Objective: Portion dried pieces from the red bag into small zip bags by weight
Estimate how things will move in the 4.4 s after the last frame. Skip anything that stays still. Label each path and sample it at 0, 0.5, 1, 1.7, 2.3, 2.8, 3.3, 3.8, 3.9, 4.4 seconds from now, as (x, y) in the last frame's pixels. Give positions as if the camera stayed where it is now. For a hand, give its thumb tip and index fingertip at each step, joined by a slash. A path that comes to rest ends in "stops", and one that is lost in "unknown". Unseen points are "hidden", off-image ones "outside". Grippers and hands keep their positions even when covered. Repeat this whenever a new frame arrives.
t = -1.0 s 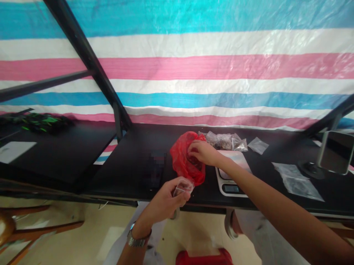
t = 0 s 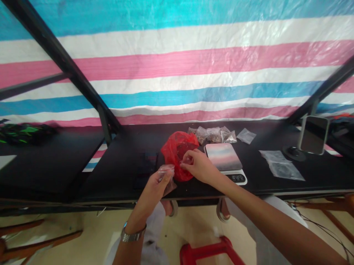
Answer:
small zip bag of dried pieces: (167, 178) (164, 176) (155, 168) (167, 165) (166, 169) (167, 167) (168, 164) (174, 164) stops
small clear plastic scoop cup: (184, 163) (181, 163) (183, 157) (175, 147) (185, 161) (180, 160) (186, 158) (183, 149) (179, 152) (178, 149)
left hand: (173, 169)/(175, 175) (166, 160)/(172, 166) (163, 160)/(163, 161) (177, 162)/(172, 158) (173, 162)/(170, 162) (169, 157)/(171, 160) (171, 155)/(172, 155) (183, 162)/(176, 157) stops
right hand: (181, 165)/(183, 163) (179, 164)/(181, 164) (183, 154)/(187, 156) (182, 154)/(177, 152) (184, 163)/(186, 161) (179, 161)/(179, 162) (186, 157)/(186, 159) (183, 147)/(186, 150) (179, 153)/(181, 153) (182, 150)/(181, 146)

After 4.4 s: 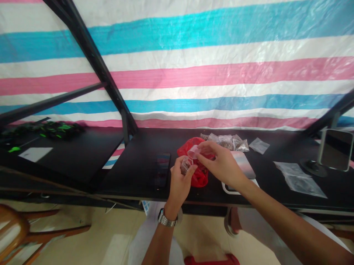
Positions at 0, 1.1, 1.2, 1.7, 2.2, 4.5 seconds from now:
small zip bag of dried pieces: (186, 166) (236, 164) stops
small clear plastic scoop cup: (193, 152) (205, 162) stops
left hand: (196, 164)/(189, 159) (202, 162)/(206, 155) (201, 162)/(206, 157) (195, 165)/(201, 166) (192, 168)/(200, 170) unknown
right hand: (198, 153)/(197, 149) (244, 151)/(244, 150) (254, 149)/(253, 148) (263, 150)/(257, 153) (248, 152)/(243, 153) (246, 153)/(245, 156)

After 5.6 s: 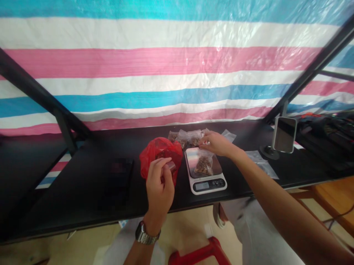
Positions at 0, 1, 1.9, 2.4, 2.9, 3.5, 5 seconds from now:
small zip bag of dried pieces: (205, 163) (204, 166) (204, 159) (204, 159) (204, 159) (194, 160) (195, 167)
left hand: (166, 165)/(172, 160) (202, 177)/(200, 167) (176, 163)/(180, 159) (173, 166)/(177, 163) (173, 168)/(178, 164) (185, 164)/(185, 154) (190, 163)/(193, 165)
right hand: (200, 146)/(199, 147) (202, 152)/(205, 157) (228, 127)/(223, 128) (220, 138)/(215, 139) (208, 145)/(207, 146) (206, 148)/(204, 154) (194, 160)/(198, 149)

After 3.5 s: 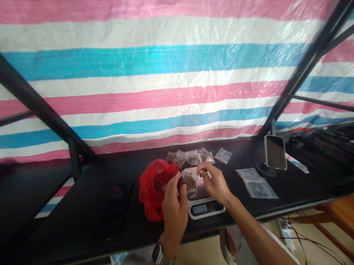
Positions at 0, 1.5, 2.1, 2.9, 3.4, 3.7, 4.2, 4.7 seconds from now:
small zip bag of dried pieces: (190, 183) (191, 191) (189, 193) (183, 155) (185, 151) stops
small clear zip bag: (223, 155) (223, 155) (223, 155) (223, 155) (219, 157) (221, 158) (193, 190) (187, 212)
left hand: (182, 187)/(182, 177) (186, 186)/(189, 188) (179, 188)/(182, 192) (167, 191)/(171, 183) (166, 192)/(171, 186) (168, 193)/(174, 188) (199, 198)/(189, 180) (200, 209)/(194, 193)
right hand: (200, 170)/(199, 177) (189, 184)/(192, 172) (186, 184)/(192, 176) (184, 147)/(182, 145) (220, 154)/(219, 155) (221, 161)/(221, 162) (205, 186)/(205, 191) (198, 200)/(201, 206)

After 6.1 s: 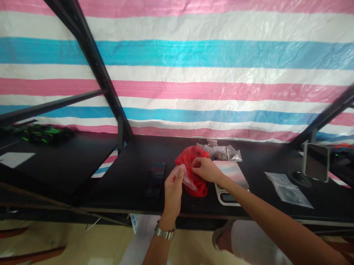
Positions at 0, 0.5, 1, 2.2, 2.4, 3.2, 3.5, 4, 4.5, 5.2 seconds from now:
small clear zip bag: (185, 177) (188, 172) (203, 195) (197, 214) (198, 205) (187, 193) (187, 193) (190, 190) (180, 188) (195, 194)
left hand: (182, 166)/(186, 166) (182, 161)/(182, 161) (199, 183)/(194, 184) (187, 192)/(190, 191) (187, 188)/(191, 187) (169, 177)/(181, 178) (170, 177)/(182, 176) (174, 175)/(182, 175) (162, 174)/(174, 175) (201, 188)/(191, 178)
right hand: (194, 169)/(192, 170) (198, 161)/(197, 159) (207, 176)/(206, 176) (201, 180)/(199, 180) (204, 183)/(199, 182) (198, 172)/(200, 175) (198, 173)/(200, 176) (201, 173)/(201, 171) (198, 173)/(199, 175) (199, 176)/(200, 176)

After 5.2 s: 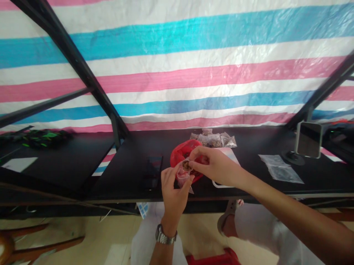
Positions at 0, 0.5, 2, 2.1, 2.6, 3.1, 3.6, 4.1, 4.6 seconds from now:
small clear zip bag: (184, 179) (183, 181) (198, 191) (197, 191) (197, 189) (203, 192) (200, 189) (200, 194) (199, 197)
small clear plastic scoop cup: (188, 166) (182, 168) (203, 161) (203, 163) (199, 162) (193, 163) (188, 164) (186, 163) hidden
left hand: (193, 175)/(183, 166) (191, 176)/(183, 165) (203, 187)/(201, 176) (202, 186)/(200, 175) (202, 185)/(198, 174) (210, 191)/(206, 178) (206, 189)/(203, 178) (207, 194)/(203, 182) (207, 197)/(204, 185)
right hand: (188, 163)/(190, 163) (188, 172)/(181, 170) (201, 161)/(202, 161) (201, 162)/(202, 161) (198, 159)/(201, 159) (196, 154)/(195, 155) (189, 163)/(189, 161) (185, 163)/(186, 162) (187, 157)/(186, 157)

